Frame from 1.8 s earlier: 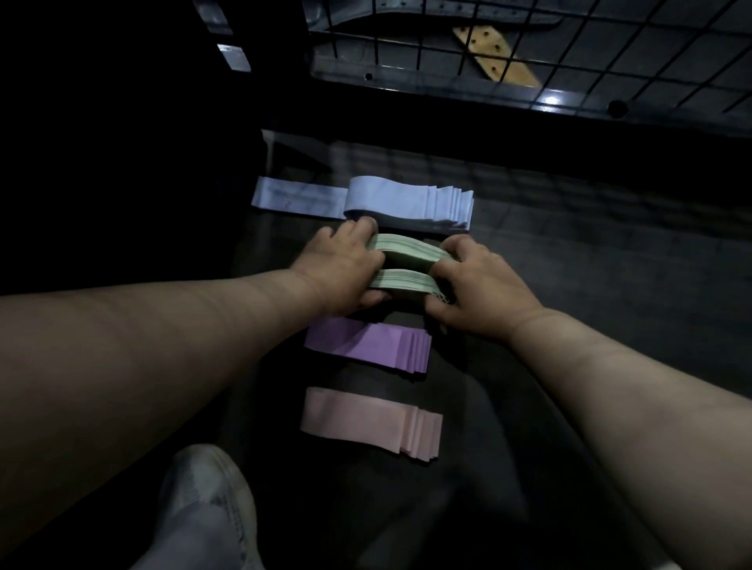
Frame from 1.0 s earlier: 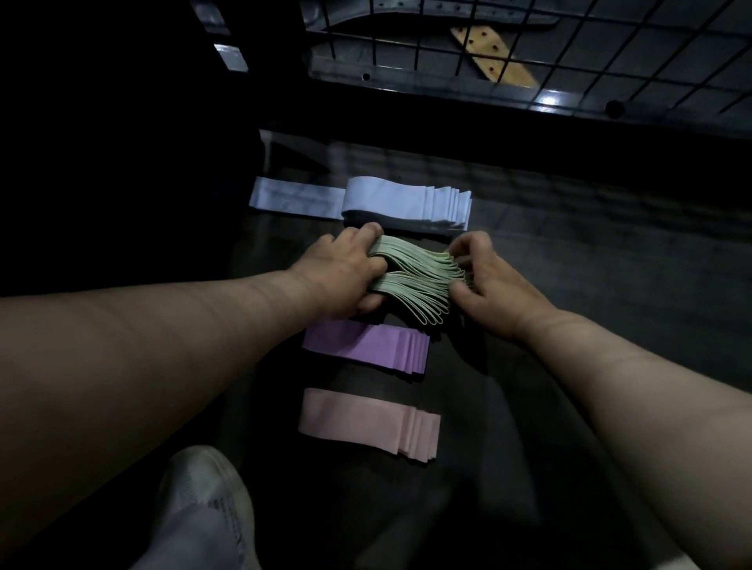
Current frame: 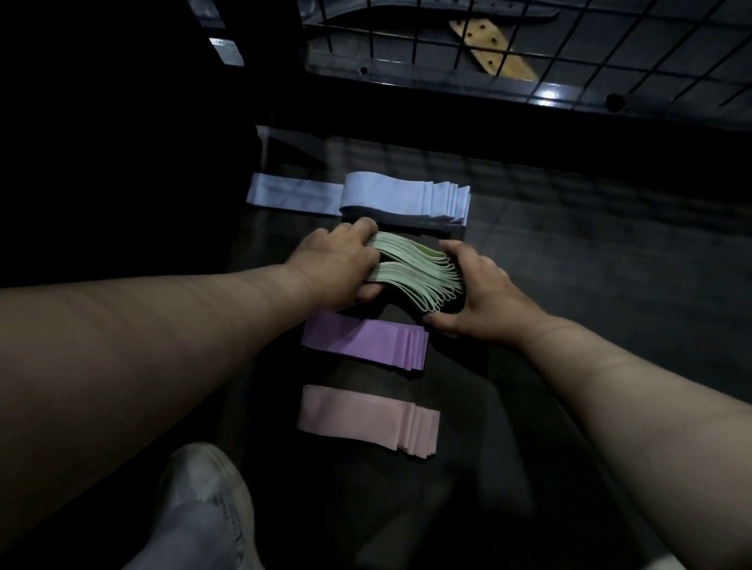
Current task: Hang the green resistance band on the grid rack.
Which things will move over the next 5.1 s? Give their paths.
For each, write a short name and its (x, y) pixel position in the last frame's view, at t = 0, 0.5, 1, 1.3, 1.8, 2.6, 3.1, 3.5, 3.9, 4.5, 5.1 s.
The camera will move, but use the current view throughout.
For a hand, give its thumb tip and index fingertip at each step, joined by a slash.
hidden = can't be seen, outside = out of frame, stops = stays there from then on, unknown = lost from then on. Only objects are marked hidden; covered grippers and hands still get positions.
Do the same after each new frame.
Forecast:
left hand: (386, 286)/(371, 259) (365, 288)/(366, 260) (365, 296)/(366, 269) (370, 302)/(364, 269) (376, 285)/(393, 249) unknown
right hand: (424, 318)/(439, 237) (435, 302)/(433, 251) (377, 305)/(405, 212) (387, 292)/(399, 245) (392, 284)/(402, 215) unknown

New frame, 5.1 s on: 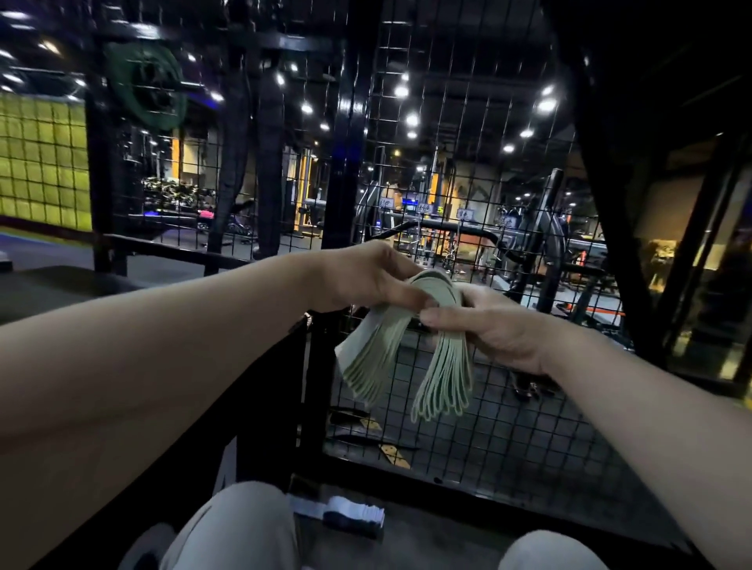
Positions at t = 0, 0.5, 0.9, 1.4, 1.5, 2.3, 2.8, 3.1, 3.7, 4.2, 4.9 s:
bundle of green resistance bands: (423, 329) (414, 308) (403, 286) (384, 268) (384, 264) (370, 245) (372, 230) (374, 238) (371, 243) stops
left hand: (430, 304)/(434, 308) (430, 278)/(434, 272) (408, 259)/(416, 258) (378, 260)/(384, 239) (379, 253)/(389, 237) (363, 227)/(367, 221) (370, 215)/(365, 213) (371, 222)/(366, 221) stops
right hand: (420, 326)/(418, 309) (418, 291)/(420, 259) (405, 265)/(409, 243) (380, 245)/(382, 229) (377, 241)/(382, 227) (365, 226)/(376, 215) (368, 215)/(375, 213) (371, 221)/(375, 220) (374, 224)/(377, 219) (374, 223)/(374, 222) (376, 226)/(382, 226)

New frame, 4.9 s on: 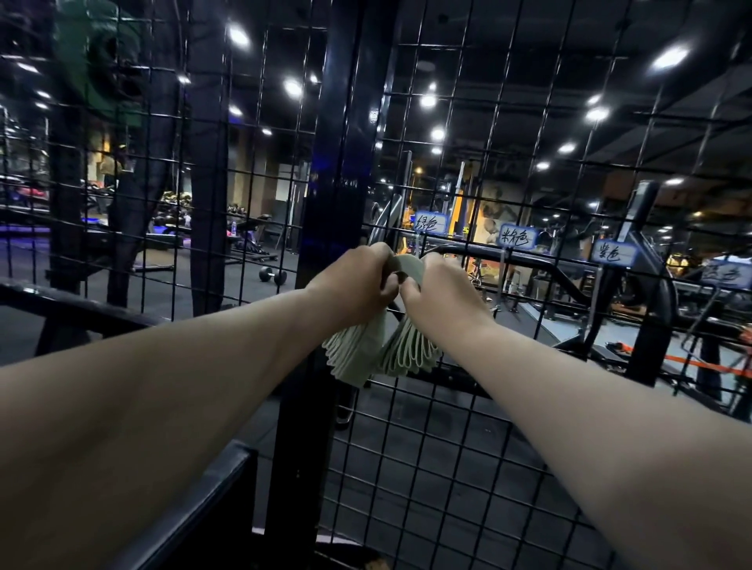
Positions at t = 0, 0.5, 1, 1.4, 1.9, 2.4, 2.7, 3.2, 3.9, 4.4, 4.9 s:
bundle of green resistance bands: (392, 317) (388, 318) (389, 316) (388, 319) (398, 303) (397, 305) (401, 301) (406, 297) (399, 317) (397, 318) (396, 308)
left hand: (396, 273)/(393, 270) (394, 273)/(389, 271) (396, 271)/(394, 268) (399, 283)/(398, 272) (394, 323)/(376, 308) (389, 341)/(370, 316) (395, 341)/(380, 328) (396, 338)/(374, 276) (388, 279)/(380, 248) (390, 279)/(392, 261) (391, 295)/(386, 288)
right hand: (410, 273)/(421, 271) (409, 280)/(418, 278) (402, 291)/(416, 276) (401, 305)/(421, 280) (392, 322)/(426, 278) (392, 329)/(416, 322) (393, 327)/(412, 326) (400, 315)/(446, 294) (415, 269)/(412, 244) (403, 273)/(410, 256) (401, 292)/(422, 252)

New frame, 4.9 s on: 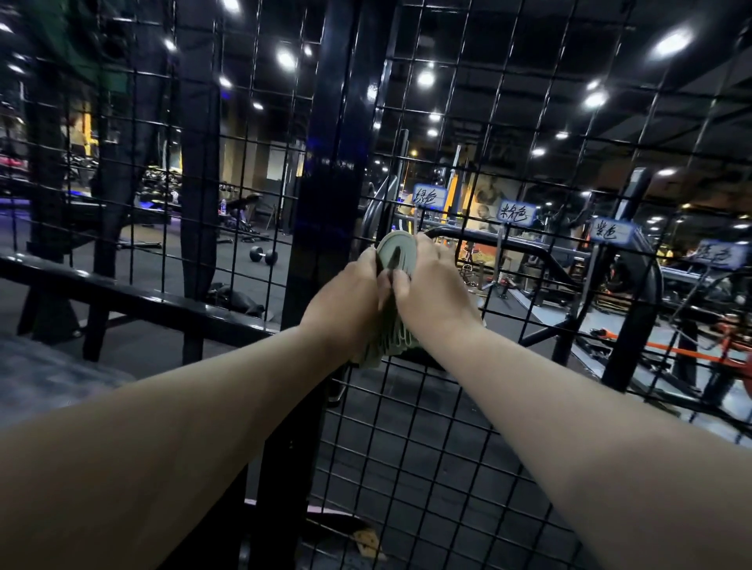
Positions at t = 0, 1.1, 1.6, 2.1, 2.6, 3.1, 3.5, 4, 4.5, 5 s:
left hand: (388, 268)/(383, 261) (372, 340)/(376, 327) (363, 383)/(358, 310) (374, 353)/(370, 324) (369, 346)/(361, 327) (358, 346)/(327, 298) (352, 346)/(346, 289) (364, 344)/(371, 292) (374, 290)/(374, 277) (393, 262)/(389, 255)
right hand: (398, 265)/(420, 226) (399, 322)/(424, 302) (407, 318)/(426, 301) (379, 336)/(406, 335) (386, 335)/(407, 334) (367, 335)/(436, 287) (377, 320)/(441, 265) (396, 323)/(389, 265) (391, 265)/(408, 259) (407, 257)/(419, 228)

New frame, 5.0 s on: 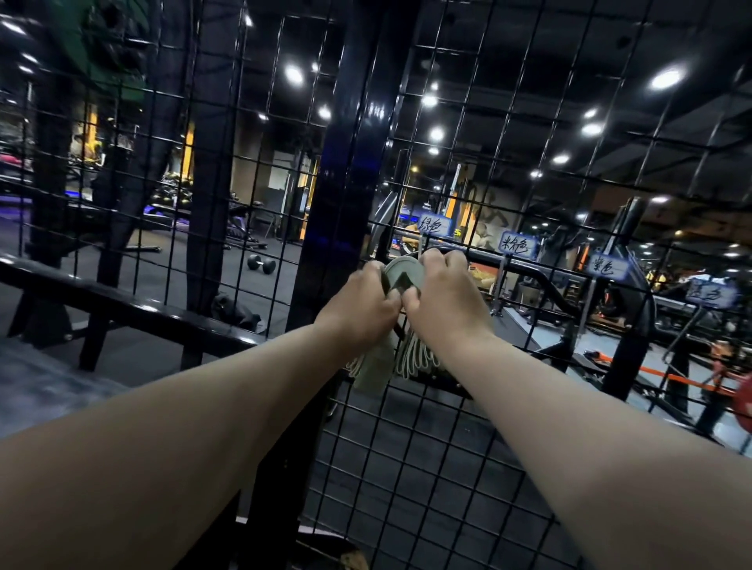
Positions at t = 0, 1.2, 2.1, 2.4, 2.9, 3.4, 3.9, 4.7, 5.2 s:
left hand: (398, 287)/(394, 280) (390, 270)/(391, 272) (401, 270)/(397, 267) (399, 269)/(399, 267) (394, 288)/(390, 280) (399, 295)/(386, 259) (412, 285)/(402, 273) (392, 273)/(404, 295) (398, 286)/(398, 313)
right hand: (411, 283)/(424, 255) (406, 278)/(426, 256) (412, 279)/(414, 259) (412, 283)/(417, 260) (414, 288)/(406, 247) (407, 279)/(419, 262) (410, 268)/(417, 264) (401, 272)/(418, 259) (397, 303)/(434, 284)

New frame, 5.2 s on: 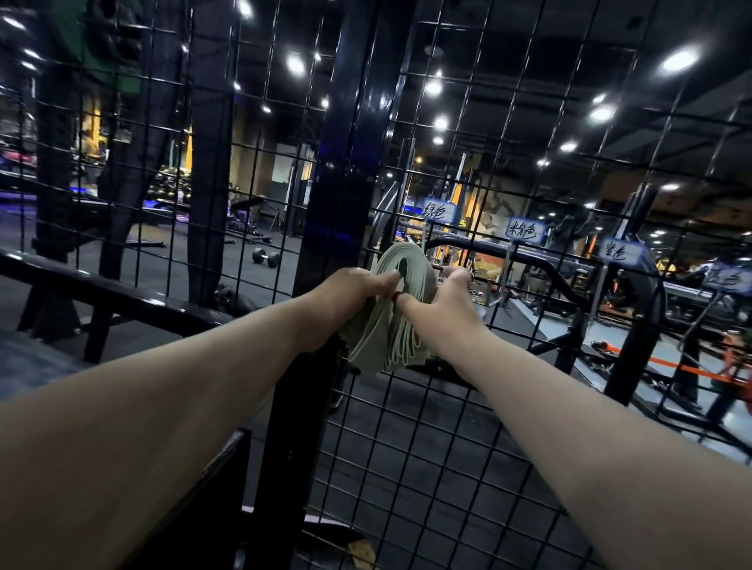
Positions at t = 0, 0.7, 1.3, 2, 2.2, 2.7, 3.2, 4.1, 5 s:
bundle of green resistance bands: (391, 302) (395, 282) (396, 281) (393, 294) (394, 295) (362, 281) (358, 299) (411, 518) hidden
left hand: (401, 274)/(402, 302) (382, 278)/(383, 262) (393, 275)/(389, 258) (386, 258)/(384, 236) (381, 255)/(381, 231) (344, 235)/(346, 218) (340, 247)/(342, 234) (385, 451)/(379, 384) unknown
right hand: (400, 291)/(439, 271) (412, 272)/(433, 264) (411, 268)/(439, 246) (396, 238)/(394, 269) (445, 239)/(410, 267) (406, 242)/(410, 261) (424, 226)/(421, 246) (398, 355)/(351, 428) unknown

